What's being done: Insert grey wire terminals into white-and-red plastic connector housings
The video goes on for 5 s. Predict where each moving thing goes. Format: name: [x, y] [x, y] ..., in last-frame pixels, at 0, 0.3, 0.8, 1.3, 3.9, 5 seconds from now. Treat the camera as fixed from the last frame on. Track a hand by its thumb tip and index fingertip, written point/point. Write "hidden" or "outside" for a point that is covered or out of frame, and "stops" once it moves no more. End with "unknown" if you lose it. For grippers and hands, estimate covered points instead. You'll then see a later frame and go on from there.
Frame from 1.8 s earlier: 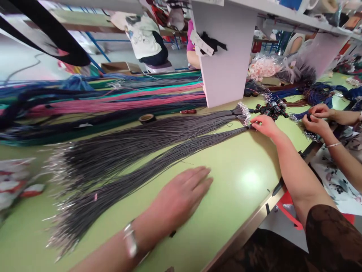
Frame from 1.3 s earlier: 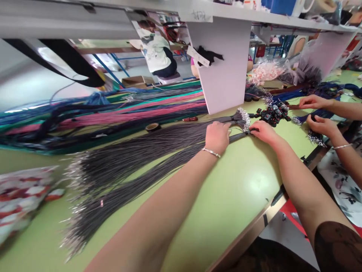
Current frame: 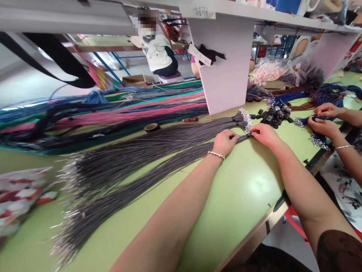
left hand: [238, 136]/[239, 138] [240, 142]/[239, 141] [240, 142]/[240, 142] [243, 142]/[239, 141] [155, 149]/[163, 150] [85, 219]/[68, 231]
right hand: [253, 133]/[250, 133] [253, 136]/[251, 136] [243, 141]/[241, 142] [251, 128]/[252, 131] unknown

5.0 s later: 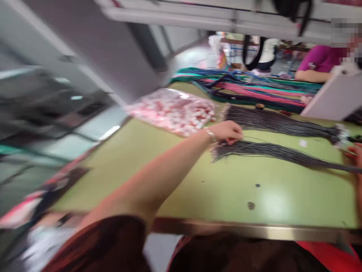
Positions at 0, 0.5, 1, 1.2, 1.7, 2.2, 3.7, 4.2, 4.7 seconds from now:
smaller bundle of grey wires: hidden [252, 146] [254, 146] [251, 147] [251, 147] [248, 146] hidden [272, 140] [272, 140]
single grey wire: [271, 143] [296, 143] [322, 144] [329, 144] [348, 162] [346, 153] hidden hidden hidden

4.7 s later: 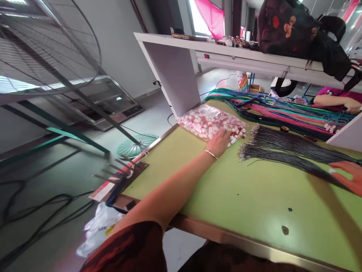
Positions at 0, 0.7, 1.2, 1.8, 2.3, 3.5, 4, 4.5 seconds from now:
grey wire with terminals: hidden hidden hidden [261, 161] [261, 164] [251, 159] [255, 160] [255, 161]
white-and-red connector housing: hidden hidden [247, 132] [258, 161] [258, 163] [244, 154] [250, 158] [251, 161]
left hand: [230, 138]/[231, 132] [244, 138]/[243, 138] [247, 137]/[248, 135] [262, 154]/[257, 162] [260, 159]/[257, 163] [243, 153]/[242, 152] [249, 159]/[248, 157] [250, 160]/[248, 160]
right hand: [332, 175]/[327, 169] [278, 168]/[275, 168] [280, 168]/[277, 168] [259, 166]/[257, 163] [260, 167]/[256, 164] [254, 161]/[254, 162] [259, 161]/[256, 164] [260, 162]/[260, 167]

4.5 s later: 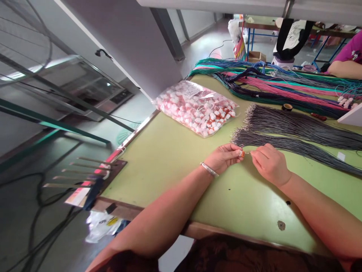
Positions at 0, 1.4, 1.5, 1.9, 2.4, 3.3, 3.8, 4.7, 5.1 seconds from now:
grey wire with terminals: [248, 153] [248, 157] [248, 157] [249, 157] [248, 157] [278, 153] [277, 186] stops
white-and-red connector housing: [242, 154] [245, 158] [244, 158] [245, 157] [243, 158] [243, 160] [265, 242] stops
handful of white-and-red connectors: hidden hidden hidden hidden hidden hidden hidden [217, 125] [212, 140]
left hand: [242, 153]/[240, 151] [247, 158]/[243, 156] [247, 158]/[242, 155] [246, 157]/[242, 155] [245, 156]/[241, 156] [246, 158]/[241, 158] [237, 159]/[235, 162] [221, 131]/[220, 123] [219, 156]/[222, 143]
right hand: [254, 153]/[255, 160] [253, 158]/[253, 165] [253, 159]/[252, 164] [253, 157]/[253, 161] [254, 158]/[252, 164] [251, 160]/[252, 164] [248, 152]/[247, 153] [249, 157]/[247, 159] [250, 158]/[247, 159]

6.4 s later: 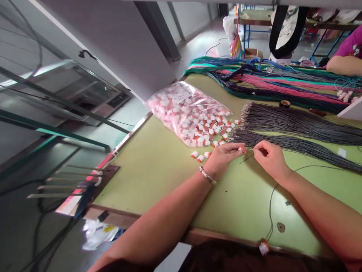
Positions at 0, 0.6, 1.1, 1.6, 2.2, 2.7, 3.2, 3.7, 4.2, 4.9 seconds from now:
white-and-red connector housing: [243, 150] [247, 155] [243, 154] [244, 155] [247, 159] [244, 159] [261, 197] [257, 193] stops
grey wire with terminals: [251, 151] [252, 153] [251, 153] [251, 153] [251, 160] [251, 163] [270, 185] [265, 184] stops
white-and-red connector housing: hidden hidden hidden hidden hidden hidden hidden [222, 144] [239, 154] [240, 153]
left hand: [245, 152]/[245, 145] [249, 157]/[248, 154] [247, 157]/[244, 152] [248, 158]/[245, 153] [250, 161]/[249, 157] [247, 163]/[247, 160] [264, 200]/[267, 201] [220, 152]/[226, 154] [240, 150]/[240, 152] [239, 150]/[240, 148]
right hand: [256, 150]/[256, 154] [254, 154]/[255, 157] [254, 154]/[254, 156] [254, 155]/[254, 157] [252, 157]/[254, 159] [253, 157]/[253, 159] [246, 159]/[246, 162] [249, 153]/[248, 156] [253, 155]/[255, 158] [251, 157]/[251, 161]

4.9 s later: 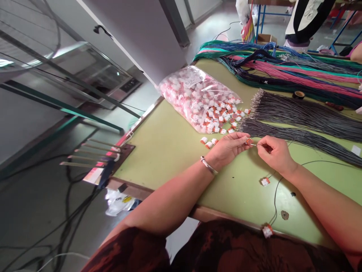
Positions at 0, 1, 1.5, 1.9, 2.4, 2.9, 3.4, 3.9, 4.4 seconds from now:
left hand: [249, 139]/[250, 137] [256, 145]/[254, 141] [256, 145]/[254, 141] [253, 143]/[254, 142] [255, 144]/[256, 141] [257, 144]/[255, 142] [255, 144]/[258, 142] [254, 140]/[254, 138] [256, 138]/[251, 137]

